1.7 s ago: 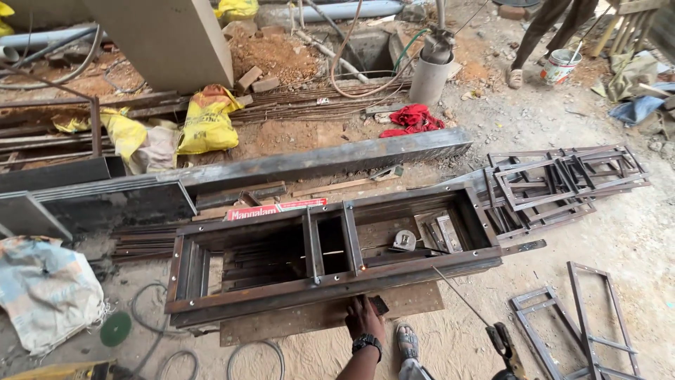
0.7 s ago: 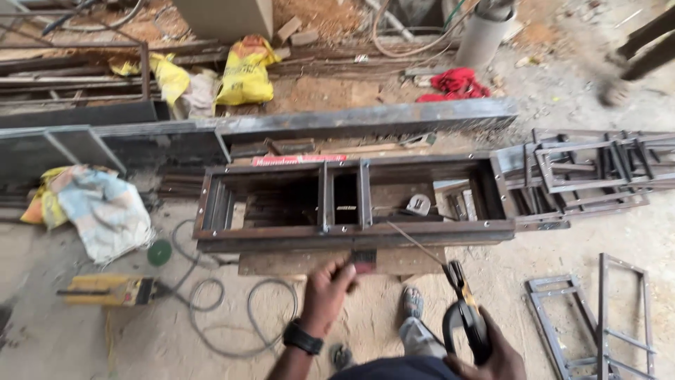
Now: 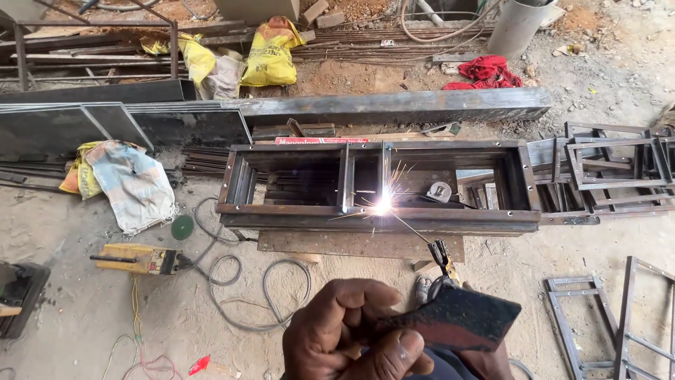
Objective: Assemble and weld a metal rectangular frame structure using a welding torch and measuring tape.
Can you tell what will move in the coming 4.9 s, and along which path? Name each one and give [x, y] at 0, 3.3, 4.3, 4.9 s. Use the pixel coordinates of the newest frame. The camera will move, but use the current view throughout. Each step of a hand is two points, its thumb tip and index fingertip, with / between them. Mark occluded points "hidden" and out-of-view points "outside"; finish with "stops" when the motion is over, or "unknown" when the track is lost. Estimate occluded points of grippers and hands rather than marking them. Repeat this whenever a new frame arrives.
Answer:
dark welding glass piece: [459, 319] [428, 313] [434, 318] [436, 317]
welding electrode holder with rod: [447, 270] [463, 281] stops
left hand: [404, 333]/[392, 300] [356, 315]/[355, 298] [394, 324]/[362, 280] [395, 326]/[366, 282]
right hand: [440, 327]/[440, 301] [459, 316]/[472, 290] [456, 312]/[471, 289] [452, 319]/[473, 287]

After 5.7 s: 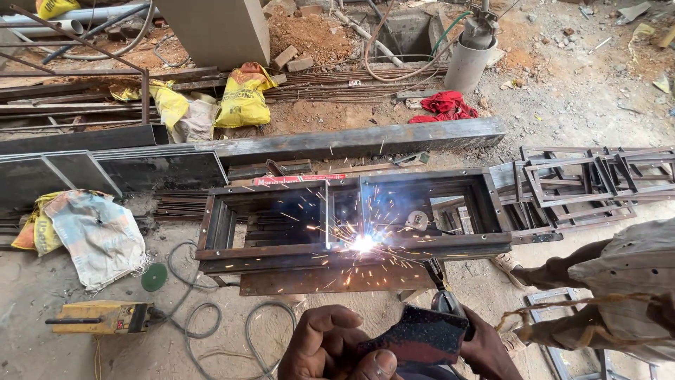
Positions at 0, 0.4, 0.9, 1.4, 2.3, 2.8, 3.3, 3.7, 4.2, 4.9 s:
dark welding glass piece: [424, 335] [424, 334] [422, 334] [419, 330] [392, 290] [399, 301] [401, 297] [401, 298] stops
welding electrode holder with rod: [444, 297] [443, 297] [442, 296] [440, 293] [431, 294] [433, 297] [437, 299] [435, 301] [433, 305] [432, 308]
left hand: [383, 348]/[356, 311] [381, 347]/[357, 311] [380, 346]/[355, 311] [379, 347]/[356, 309] [360, 306]/[346, 289] [372, 316]/[358, 295] [374, 311]/[359, 291] [372, 314]/[356, 291] stops
right hand: [439, 339]/[454, 306] [439, 340]/[456, 309] [437, 343]/[458, 306] [428, 345]/[456, 297] [415, 338]/[449, 289] [417, 345]/[450, 283] [418, 340]/[449, 286] [415, 342]/[447, 285] [412, 342]/[445, 286] [410, 347]/[444, 288]

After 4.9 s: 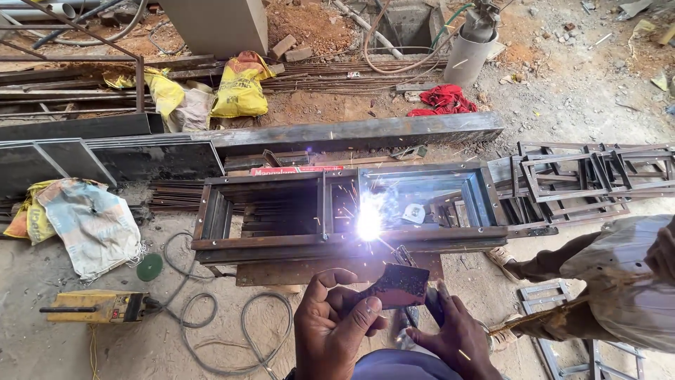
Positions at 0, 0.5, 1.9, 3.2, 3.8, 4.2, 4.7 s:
dark welding glass piece: [400, 287] [396, 294] hidden [248, 198] [393, 179] [393, 175] [384, 184]
welding electrode holder with rod: [431, 299] [431, 303] [404, 288] [414, 230] [398, 229] [400, 226] [403, 229]
right hand: [408, 335]/[444, 279] [408, 340]/[443, 284] [388, 325]/[417, 297] [392, 254]/[432, 229] [381, 246]/[415, 223] [383, 246]/[412, 227] [391, 242]/[407, 229]

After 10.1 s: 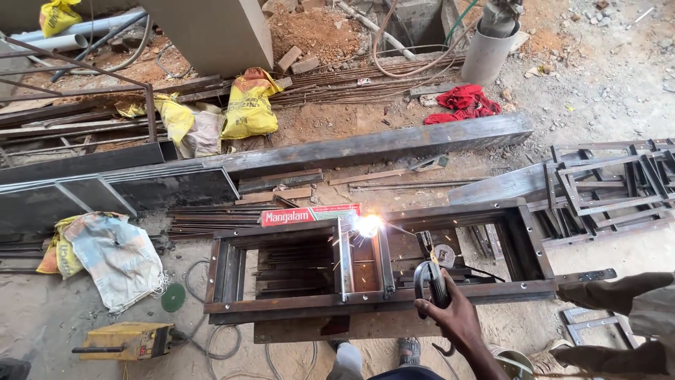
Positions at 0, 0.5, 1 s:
right hand: [416, 306]/[446, 272] [428, 297]/[444, 269] [417, 300]/[445, 265]

